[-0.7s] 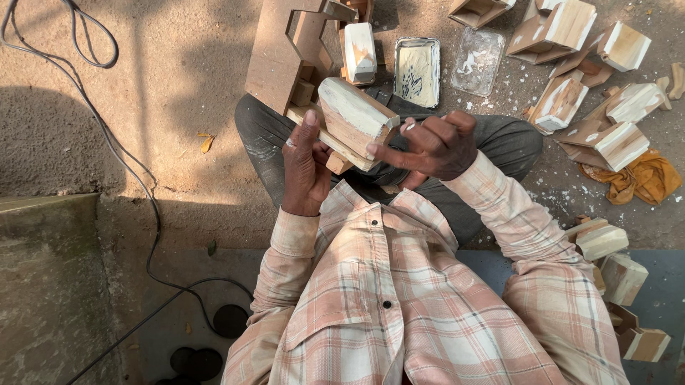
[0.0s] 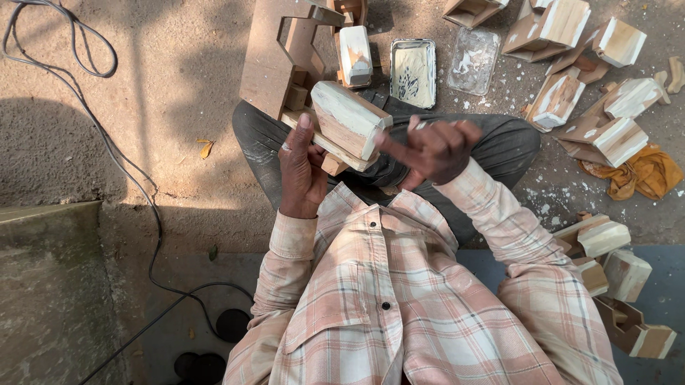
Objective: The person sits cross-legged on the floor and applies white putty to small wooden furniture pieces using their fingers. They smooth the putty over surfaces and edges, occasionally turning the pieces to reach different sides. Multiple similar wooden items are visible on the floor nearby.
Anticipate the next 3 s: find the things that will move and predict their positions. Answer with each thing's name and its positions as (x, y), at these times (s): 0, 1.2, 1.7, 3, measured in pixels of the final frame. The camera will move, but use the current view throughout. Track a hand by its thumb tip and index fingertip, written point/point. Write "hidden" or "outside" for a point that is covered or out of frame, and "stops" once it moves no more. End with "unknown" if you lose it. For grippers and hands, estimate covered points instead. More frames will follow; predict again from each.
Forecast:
wooden toy truck with white putty: (318, 91) (283, 88) (256, 93) (232, 117)
left hand: (302, 120)/(317, 114) (281, 127)/(294, 114) (259, 136)/(272, 122) (254, 121)/(272, 90)
right hand: (397, 187)/(381, 135) (437, 98)/(433, 72) (422, 95)/(415, 69) (357, 205)/(359, 159)

